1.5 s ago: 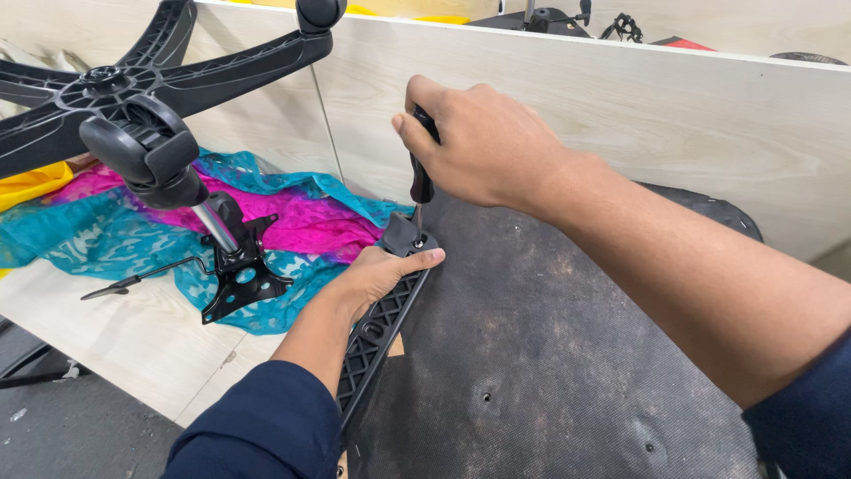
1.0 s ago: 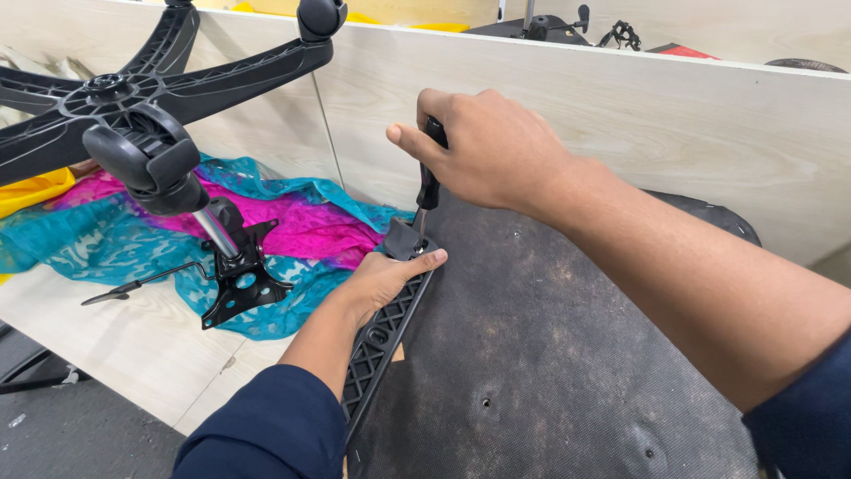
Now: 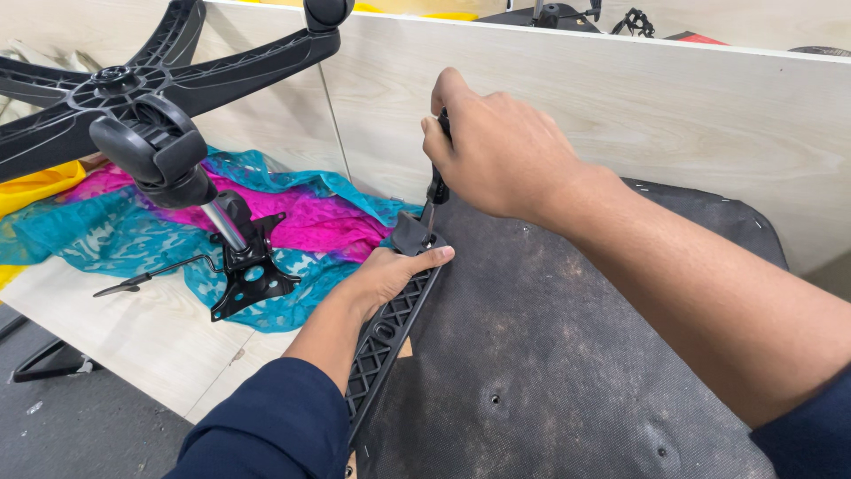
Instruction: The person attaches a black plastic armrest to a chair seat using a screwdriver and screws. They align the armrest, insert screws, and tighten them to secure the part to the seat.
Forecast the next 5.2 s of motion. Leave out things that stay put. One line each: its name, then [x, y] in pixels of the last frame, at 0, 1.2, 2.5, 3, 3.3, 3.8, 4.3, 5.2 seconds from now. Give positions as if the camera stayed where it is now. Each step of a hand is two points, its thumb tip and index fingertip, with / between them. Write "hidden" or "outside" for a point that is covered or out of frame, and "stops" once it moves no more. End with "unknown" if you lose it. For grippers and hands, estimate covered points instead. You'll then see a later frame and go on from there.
black-handled screwdriver: [440, 176] [451, 173] [419, 191] [428, 179] [436, 177] [450, 176] [459, 173] [455, 166]
left hand: [451, 254]/[435, 257] [447, 255]/[435, 258] [453, 259]/[431, 262] [446, 257]/[435, 265] [447, 258]/[436, 265] [439, 251]/[444, 279] [440, 255]/[439, 273] [443, 247]/[443, 267]
right hand: [430, 121]/[450, 119] [443, 117]/[461, 126] [389, 153]/[419, 150] [409, 147]/[417, 124] [410, 128]/[440, 122] [434, 127]/[462, 129] [450, 123]/[476, 120] [438, 120]/[466, 90]

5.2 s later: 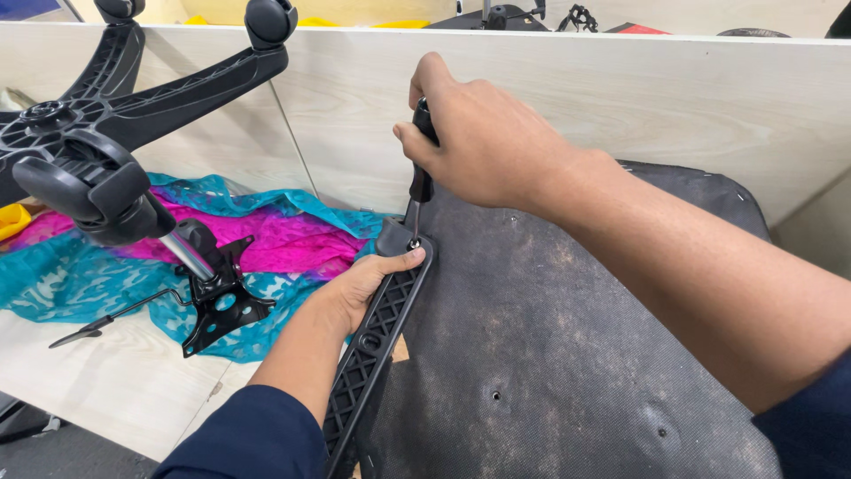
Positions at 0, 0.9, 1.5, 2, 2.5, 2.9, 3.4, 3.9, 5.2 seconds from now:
black-handled screwdriver: [423, 173] [408, 185] [421, 187] [411, 187] [405, 185] [411, 185] [401, 194] [401, 195] [399, 204]
silver screw: [415, 243] [403, 251] [407, 253] [403, 254] [400, 255] [400, 253] [398, 260] stops
right hand: [401, 129]/[425, 97] [385, 138]/[413, 111] [401, 138]/[439, 123] [388, 131]/[425, 137] [377, 120]/[404, 120] [393, 120]/[418, 130] [375, 145]/[406, 129] [379, 150]/[400, 128] [382, 164]/[393, 137]

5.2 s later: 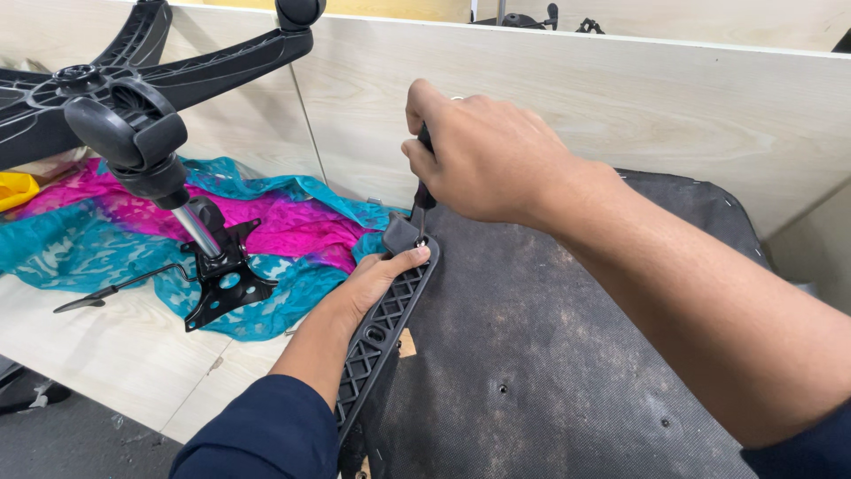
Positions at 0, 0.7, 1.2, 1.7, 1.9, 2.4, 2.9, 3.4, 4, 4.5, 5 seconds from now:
black-handled screwdriver: [425, 185] [435, 183] [432, 184] [430, 178] [430, 169] [431, 168] [438, 171] [434, 167] [429, 176] [432, 174] [414, 176]
left hand: [425, 251]/[426, 268] [424, 252]/[429, 265] [424, 253]/[427, 267] [424, 250]/[426, 263] [420, 248]/[425, 262] [425, 247]/[426, 266] [450, 253]/[430, 258] [443, 249]/[437, 262] [439, 247]/[439, 262] stops
right hand: [413, 144]/[424, 119] [421, 148]/[461, 147] [413, 138]/[457, 142] [403, 137]/[449, 123] [403, 123]/[448, 92] [402, 122]/[446, 112] [410, 130]/[449, 116] [401, 134]/[409, 85] [408, 140]/[398, 94] [405, 145]/[395, 119] [379, 154]/[369, 117]

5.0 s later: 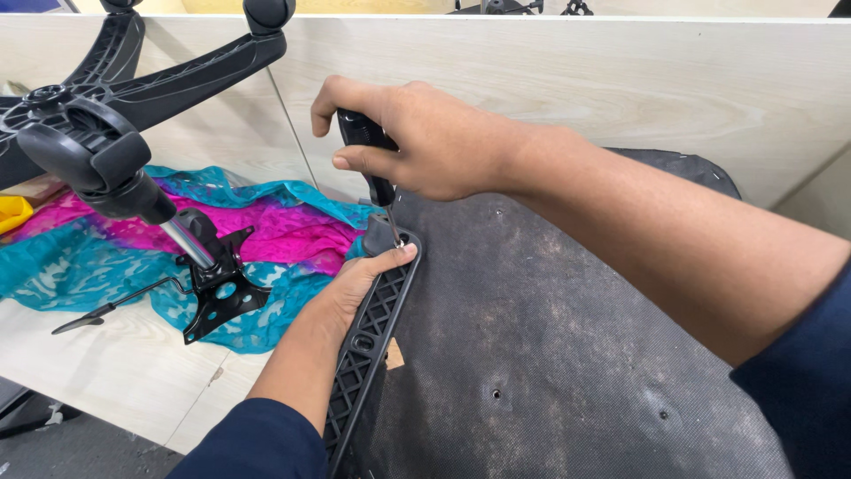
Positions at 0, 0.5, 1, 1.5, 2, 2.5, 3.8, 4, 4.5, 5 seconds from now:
black-handled screwdriver: [378, 181] [372, 187] [390, 178] [402, 170] [404, 169] [400, 169] [401, 173] [406, 172] [400, 181] [408, 189]
right hand: [338, 161]/[326, 123] [344, 182]/[319, 139] [353, 157]/[349, 120] [369, 124]/[390, 111] [357, 114]/[398, 112] [360, 123]/[405, 117] [376, 132]/[392, 110] [380, 129]/[394, 121] [368, 141]/[376, 122] [390, 153]/[402, 127]

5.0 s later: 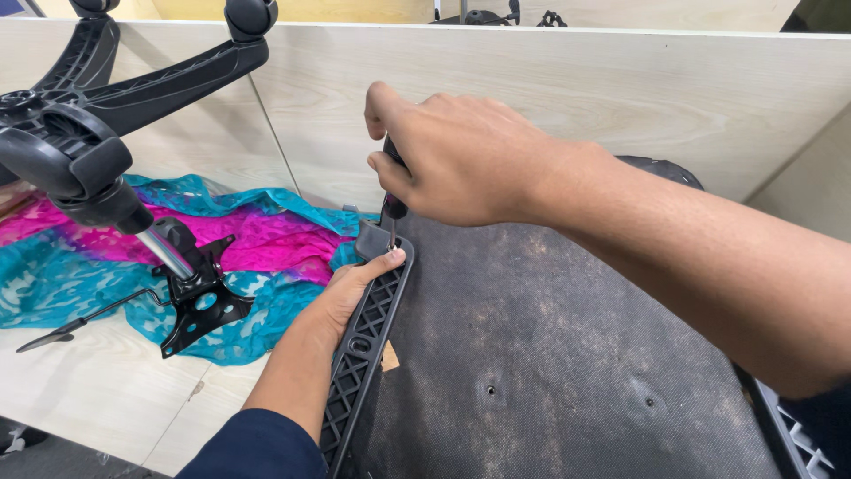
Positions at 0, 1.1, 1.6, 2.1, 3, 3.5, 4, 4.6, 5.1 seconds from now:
black-handled screwdriver: [396, 194] [393, 186] [394, 189] [394, 187] [405, 183] [393, 192] [381, 195] [379, 199] [390, 199]
right hand: [378, 159]/[389, 133] [373, 154]/[389, 122] [377, 158]/[398, 132] [368, 148]/[386, 134] [375, 141]/[408, 122] [353, 145]/[407, 153] [360, 166]/[375, 138] [350, 175]/[369, 154] [354, 158]/[405, 165]

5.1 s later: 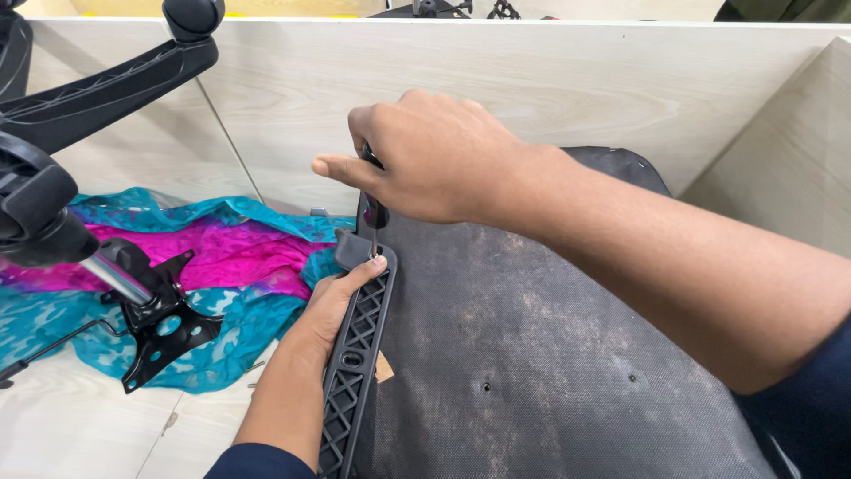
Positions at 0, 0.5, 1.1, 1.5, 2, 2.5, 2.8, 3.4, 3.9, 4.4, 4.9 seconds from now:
black-handled screwdriver: [375, 204] [370, 200] [343, 208] [357, 209] [355, 213] [446, 209] [472, 218] [458, 224] [472, 222] stops
right hand: [335, 164]/[387, 167] [347, 160]/[388, 157] [327, 188]/[352, 156] [324, 174]/[366, 153] [344, 198]/[343, 156] [469, 175]/[471, 187] [500, 214]/[503, 211] [465, 241]/[462, 218] [422, 256]/[407, 240] [406, 251]/[404, 233] [373, 249]/[384, 237]

